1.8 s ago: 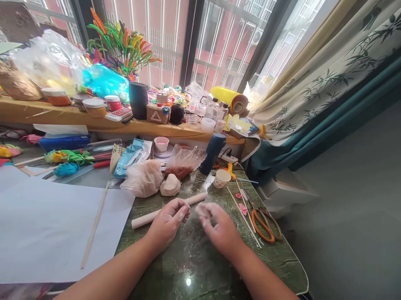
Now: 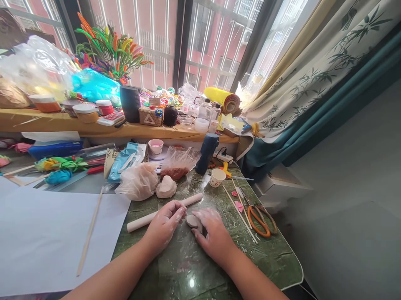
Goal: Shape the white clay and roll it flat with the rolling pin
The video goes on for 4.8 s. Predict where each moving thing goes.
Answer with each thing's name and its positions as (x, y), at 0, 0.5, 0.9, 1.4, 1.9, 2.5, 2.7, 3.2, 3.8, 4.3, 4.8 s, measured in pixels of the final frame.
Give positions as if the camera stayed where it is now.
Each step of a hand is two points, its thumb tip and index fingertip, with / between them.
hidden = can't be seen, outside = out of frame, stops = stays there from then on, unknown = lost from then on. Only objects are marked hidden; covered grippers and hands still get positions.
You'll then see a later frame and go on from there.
small flattened piece of white clay: (194, 222) (193, 222) (191, 221) (230, 195) (190, 225) (188, 228) (188, 229) (195, 215) (201, 216) stops
left hand: (184, 209)/(185, 215) (195, 228)/(194, 215) (192, 226)/(191, 217) (179, 204)/(180, 207) (183, 208)/(184, 211) (180, 207)/(182, 212) (180, 206)/(182, 211) (181, 207)/(182, 212) (182, 207)/(183, 212) stops
right hand: (194, 231)/(191, 215) (197, 234)/(196, 217) (195, 229)/(193, 218) (225, 213)/(225, 200) (187, 237)/(185, 216) unknown

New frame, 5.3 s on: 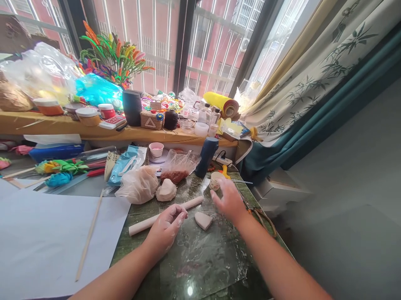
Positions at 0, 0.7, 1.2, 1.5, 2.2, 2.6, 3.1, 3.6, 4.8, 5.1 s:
small flattened piece of white clay: (203, 220) (203, 220) (203, 220) (203, 220) (199, 220) (199, 222) (198, 223) (213, 210) (220, 219) (223, 208)
left hand: (186, 214)/(186, 220) (182, 211)/(183, 218) (183, 212)/(184, 216) (183, 211)/(184, 218) (184, 211)/(185, 217) (187, 214)/(186, 222) (189, 215)/(188, 224) (187, 213)/(187, 222) (200, 253)/(203, 223) (215, 276)/(217, 229)
right hand: (211, 194)/(211, 186) (209, 179)/(212, 187) (185, 281)/(181, 239) (195, 255)/(190, 234) (201, 226)/(197, 212) (201, 231)/(195, 215) (198, 229)/(194, 215) (219, 202)/(214, 203) (220, 209)/(215, 208) (228, 202)/(223, 200)

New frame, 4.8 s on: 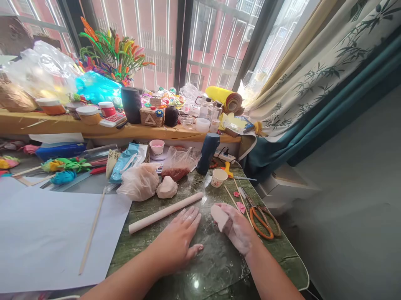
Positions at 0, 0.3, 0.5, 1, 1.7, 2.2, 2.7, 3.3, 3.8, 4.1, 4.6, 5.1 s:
small flattened piece of white clay: (221, 217) (224, 206) (228, 207) (230, 205) (226, 209) (189, 229) (194, 225) (200, 226) (195, 225) (193, 223) (195, 224) (197, 224)
left hand: (200, 250)/(203, 220) (215, 274)/(217, 227) (221, 273)/(224, 230) (221, 262)/(221, 224) (187, 203)/(187, 210) (178, 204)/(179, 212) (183, 208)/(189, 213) (185, 210)/(190, 216) (183, 208)/(188, 214) (184, 208)/(188, 214) (184, 208)/(188, 214) (195, 228)/(197, 215)
right hand: (220, 207)/(216, 206) (229, 200)/(225, 198) (231, 200)/(227, 198) (234, 198)/(230, 197) (233, 198)/(228, 196) (196, 240)/(193, 228) (200, 223)/(195, 214) (202, 233)/(196, 220) (202, 231)/(202, 223) (197, 233)/(191, 218) (197, 232)/(193, 220) (195, 237)/(199, 216)

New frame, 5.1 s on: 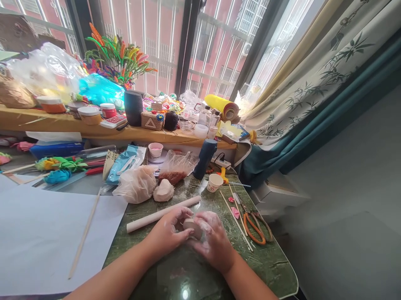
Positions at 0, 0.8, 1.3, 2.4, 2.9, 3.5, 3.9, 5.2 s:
small flattened piece of white clay: (193, 227) (223, 203) (193, 224) (193, 225) (191, 225) (190, 234) (188, 233) (200, 226)
left hand: (191, 231)/(193, 218) (181, 211)/(183, 207) (186, 216)/(190, 213) (177, 208)/(184, 207) (182, 211)/(187, 211) (187, 215)/(192, 212) (185, 214)/(191, 208) (196, 234)/(197, 213)
right hand: (191, 240)/(195, 219) (221, 224)/(223, 210) (190, 236)/(192, 213) (188, 252)/(193, 212) (191, 235)/(191, 222) (186, 246)/(187, 231) (185, 242)/(189, 233) unknown

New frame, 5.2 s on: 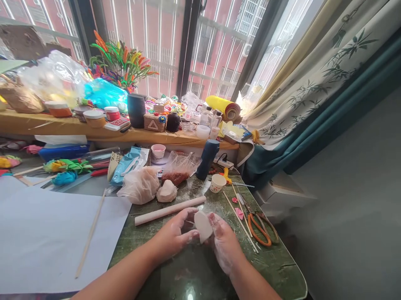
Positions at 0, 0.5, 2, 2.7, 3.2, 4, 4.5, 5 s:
small flattened piece of white clay: (203, 226) (192, 221) (198, 226) (198, 228) (195, 222) (198, 218) (196, 219) (211, 207)
left hand: (198, 233)/(199, 213) (193, 221)/(192, 211) (184, 206)/(186, 206) (188, 211)/(189, 210) (191, 229)/(196, 216) (188, 215)/(190, 211) stops

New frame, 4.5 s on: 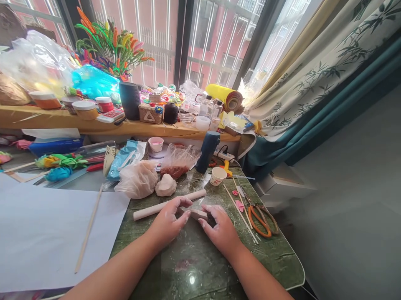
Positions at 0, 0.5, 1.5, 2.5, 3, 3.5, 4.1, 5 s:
small flattened piece of white clay: (197, 213) (212, 201) (219, 204) (203, 230) (202, 243) (209, 220) (193, 223) (201, 221)
left hand: (190, 212)/(192, 206) (189, 211)/(192, 206) (190, 212)/(192, 206) (189, 208)/(192, 206) (186, 204)/(191, 205) (188, 205)/(191, 204) (200, 236)/(199, 215) (193, 223)/(194, 215)
right hand: (202, 220)/(200, 208) (214, 208)/(213, 201) (221, 210)/(220, 205) (207, 232)/(205, 233) (207, 244)/(204, 244) (208, 228)/(207, 225) (203, 219)/(198, 213) (202, 229)/(200, 216)

